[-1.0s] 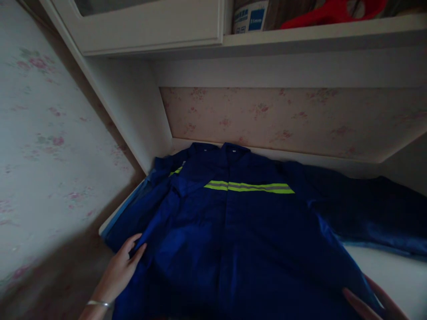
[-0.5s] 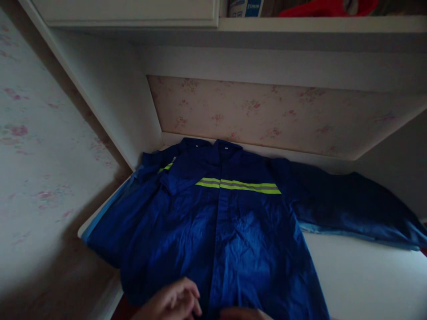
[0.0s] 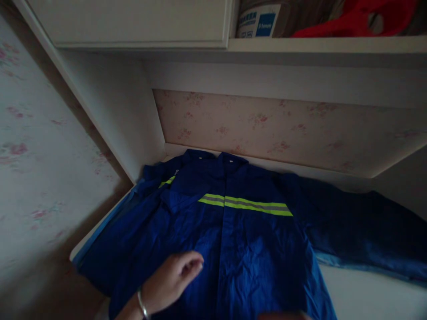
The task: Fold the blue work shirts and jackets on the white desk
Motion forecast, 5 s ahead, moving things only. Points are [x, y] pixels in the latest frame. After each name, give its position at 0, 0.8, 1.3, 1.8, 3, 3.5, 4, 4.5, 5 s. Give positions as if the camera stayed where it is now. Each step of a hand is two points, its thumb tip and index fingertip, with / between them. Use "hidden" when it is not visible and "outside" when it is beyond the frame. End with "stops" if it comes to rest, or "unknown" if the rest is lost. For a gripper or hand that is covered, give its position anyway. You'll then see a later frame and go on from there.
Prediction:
dark blue work jacket with reflective stripe: [223, 244] [223, 242] [223, 241] [226, 244] [223, 254] [232, 254] [246, 255] [236, 224] [241, 221]

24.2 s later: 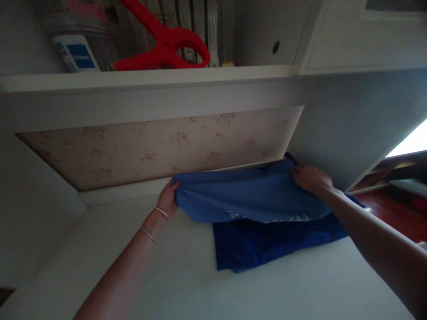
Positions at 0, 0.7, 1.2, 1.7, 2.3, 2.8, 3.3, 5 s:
dark blue work jacket with reflective stripe: [280, 238] [280, 238] [280, 238] [280, 238] [280, 238] [280, 238] [280, 238] [304, 312]
light blue short-sleeved work shirt: [247, 196] [138, 308] outside outside [124, 310] [119, 280] stops
right hand: [295, 171]/[297, 176] [238, 296]/[233, 299] [187, 269]/[187, 244] [211, 203]/[213, 193] [155, 263]/[159, 245] [146, 272]/[151, 250] [249, 188]/[251, 184] unknown

